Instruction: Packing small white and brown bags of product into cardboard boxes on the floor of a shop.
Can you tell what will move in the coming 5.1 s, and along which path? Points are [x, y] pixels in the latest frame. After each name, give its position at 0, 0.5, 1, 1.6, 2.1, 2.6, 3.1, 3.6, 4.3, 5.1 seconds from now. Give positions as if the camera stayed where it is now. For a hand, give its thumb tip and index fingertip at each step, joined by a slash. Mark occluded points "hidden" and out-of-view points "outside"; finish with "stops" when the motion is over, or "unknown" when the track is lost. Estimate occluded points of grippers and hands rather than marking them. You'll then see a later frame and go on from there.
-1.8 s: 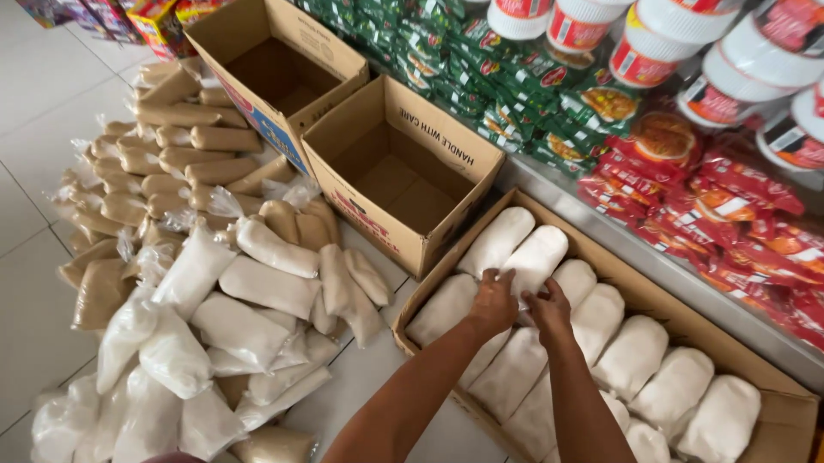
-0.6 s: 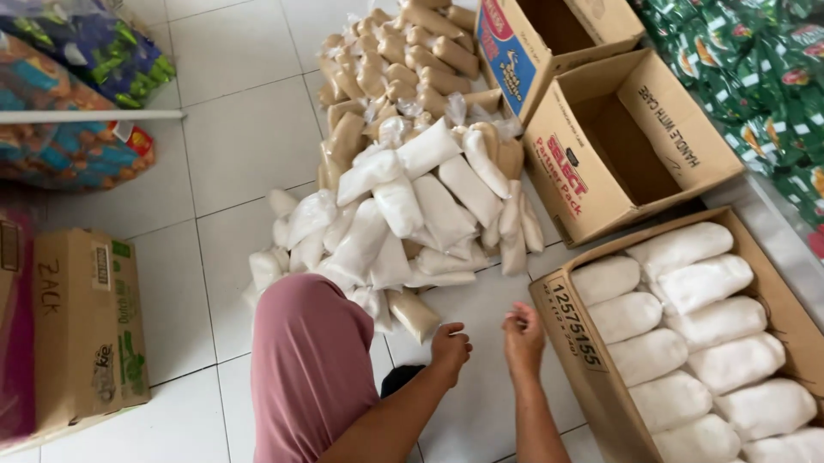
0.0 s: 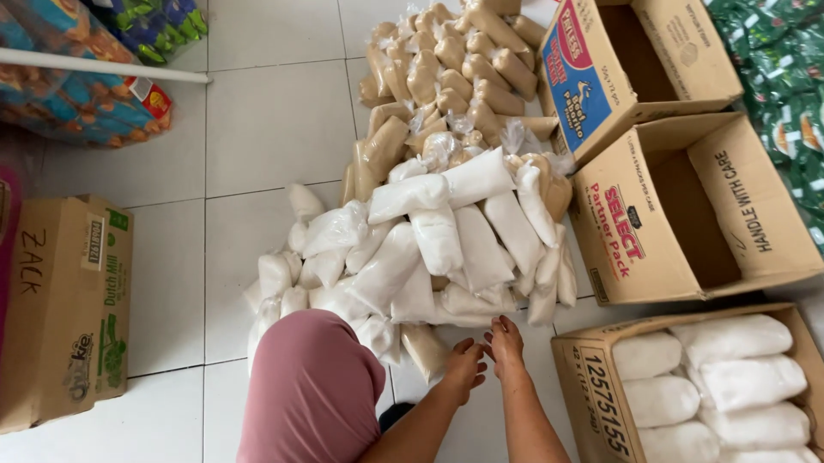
small white bag: [458, 319] [461, 328] [480, 372] [533, 462] outside outside outside outside [738, 459] [786, 413]
left hand: [481, 344]/[474, 340] [478, 341]/[464, 339] [484, 377]/[479, 373] outside/[518, 447] outside/[537, 454] outside outside outside/[517, 453] outside/[736, 460] [756, 447]/[769, 410]
right hand: [495, 318]/[499, 315] [483, 354]/[486, 353] [506, 388]/[502, 386] [531, 462]/[533, 451] outside outside outside outside outside [790, 441]/[815, 432]

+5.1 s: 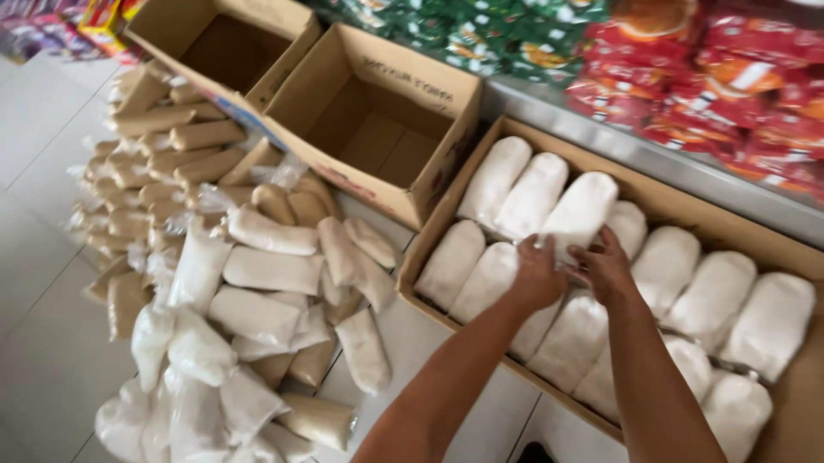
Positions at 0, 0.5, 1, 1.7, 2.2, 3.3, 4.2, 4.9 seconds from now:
small white bag: [364, 350] [364, 350] [364, 350] [354, 363] [398, 383] [464, 434] outside [449, 460]
left hand: [562, 272]/[546, 237] [514, 309]/[520, 290] [414, 431]/[415, 418] [415, 455]/[422, 438] [406, 460]/[413, 448] outside outside outside/[438, 460]
right hand: [566, 250]/[578, 225] [555, 261]/[579, 251] [361, 361]/[351, 349] [333, 358]/[317, 346] [388, 403]/[404, 378] outside outside/[491, 462] outside

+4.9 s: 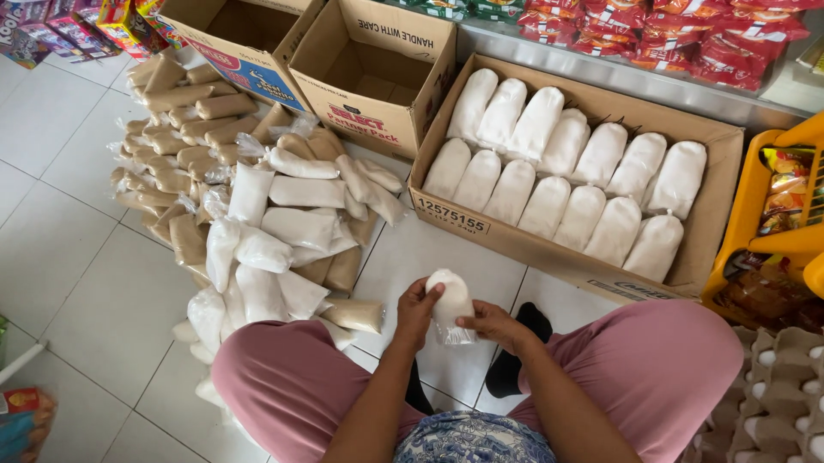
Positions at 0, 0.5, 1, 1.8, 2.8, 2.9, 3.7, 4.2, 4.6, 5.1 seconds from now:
small white bag: [451, 306] [452, 304] [475, 276] [561, 148] [556, 146] [563, 146] stops
small white bag: [301, 295] [301, 295] [301, 295] [301, 295] [301, 295] [301, 295] [301, 295] [299, 299] [315, 295] [393, 296]
left hand: [441, 286]/[442, 278] [442, 294]/[441, 293] [471, 306]/[462, 273] [548, 166]/[539, 136] [529, 173]/[535, 161] [522, 178]/[529, 167] [314, 315]/[302, 327] [295, 316]/[296, 324] [311, 313]/[311, 312] [385, 302]/[388, 306]
right hand: [457, 318]/[456, 308] [460, 315]/[457, 308] [488, 311]/[485, 279] [565, 171]/[569, 155] [546, 176]/[573, 146] [543, 174]/[564, 148] [357, 281]/[358, 276] [307, 296]/[310, 293] [327, 294]/[331, 292] [409, 294]/[410, 299]

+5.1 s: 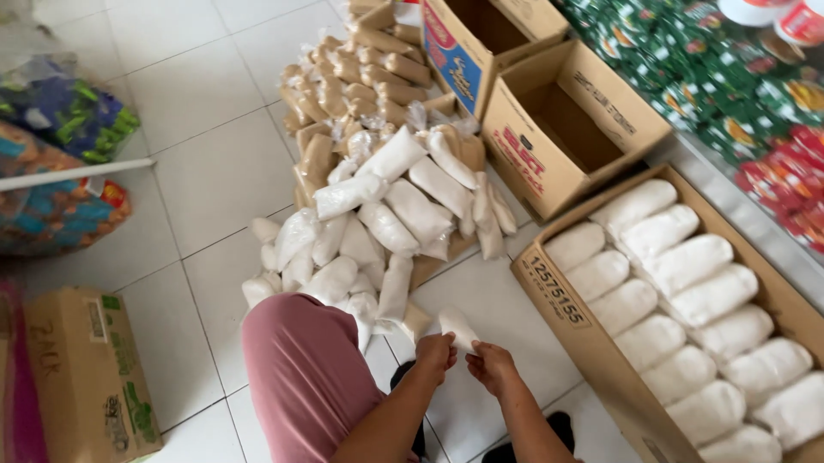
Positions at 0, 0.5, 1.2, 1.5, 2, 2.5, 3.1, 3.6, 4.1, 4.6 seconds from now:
small white bag: [457, 331] [537, 384] [522, 397] [518, 388] [564, 384] [626, 370] [739, 344] [740, 328] [736, 337] [736, 337]
left hand: [451, 334]/[451, 338] [522, 389]/[521, 385] [544, 362]/[537, 358] [540, 351]/[533, 349] [552, 404]/[547, 382] [622, 402]/[619, 365] [745, 363]/[747, 336] [729, 333]/[755, 313] [723, 345]/[744, 334] [546, 354]/[556, 345]
right hand: [475, 340]/[471, 344] [550, 384]/[530, 382] [518, 424]/[524, 400] [515, 425]/[514, 408] [568, 417]/[561, 401] [634, 421]/[633, 401] [749, 381]/[748, 377] [752, 348]/[753, 349] [732, 350]/[771, 369] [666, 340]/[678, 340]

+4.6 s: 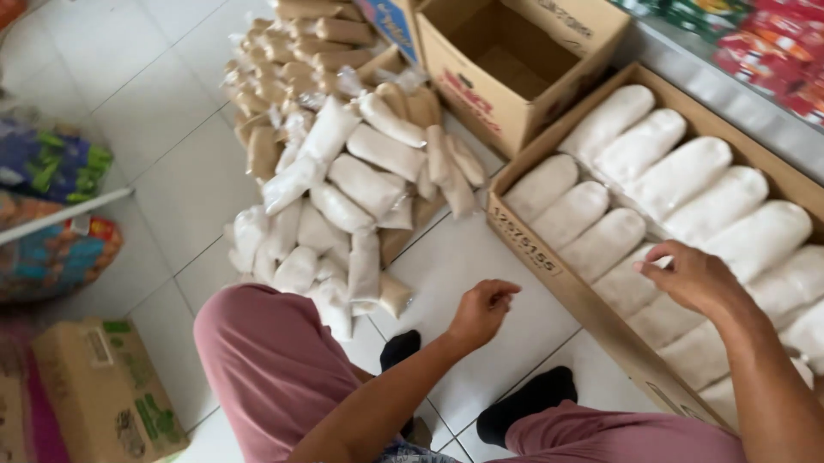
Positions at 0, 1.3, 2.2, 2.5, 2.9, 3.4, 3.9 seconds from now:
small white bag: [364, 266] [366, 279] [486, 347] [499, 352] [513, 371] [515, 385] [531, 381]
left hand: [506, 301]/[516, 290] [371, 300]/[356, 295] [467, 365]/[465, 340] [488, 362]/[486, 351] [495, 384]/[497, 372] [510, 392]/[510, 379] [521, 388]/[519, 381]
right hand: [637, 263]/[657, 261] [404, 351]/[402, 353] [485, 345]/[483, 334] [499, 352]/[498, 339] [543, 349]/[527, 340] [571, 351]/[537, 346] [577, 360]/[551, 351]

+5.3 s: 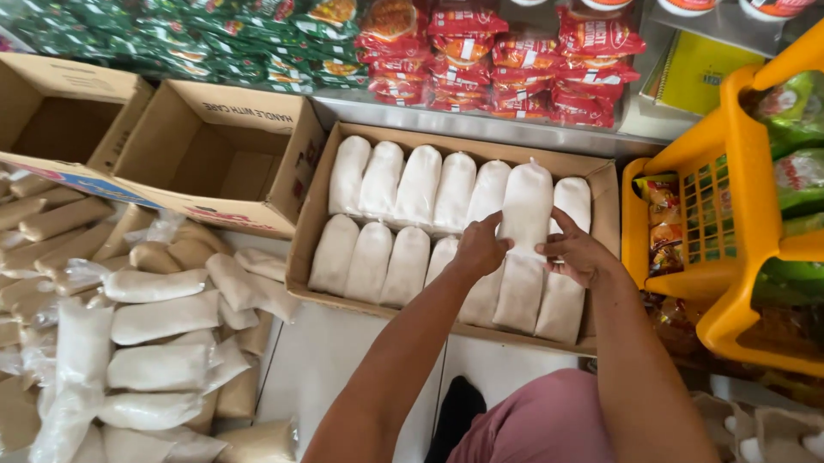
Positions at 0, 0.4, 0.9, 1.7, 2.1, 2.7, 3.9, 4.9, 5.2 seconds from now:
small white bag: hidden hidden hidden hidden outside outside [325, 448] [411, 445] [417, 443]
left hand: [511, 242]/[497, 212] [507, 224]/[505, 198] [505, 231]/[505, 214] [292, 423]/[290, 410] outside outside [338, 462]/[324, 443] [409, 452]/[409, 430] outside/[415, 434]
right hand: [536, 252]/[541, 211] [535, 230]/[547, 196] [525, 240]/[537, 218] [393, 277]/[385, 258] [298, 423]/[290, 409] outside [321, 435]/[324, 427] [418, 393]/[417, 377] [432, 384]/[423, 382]

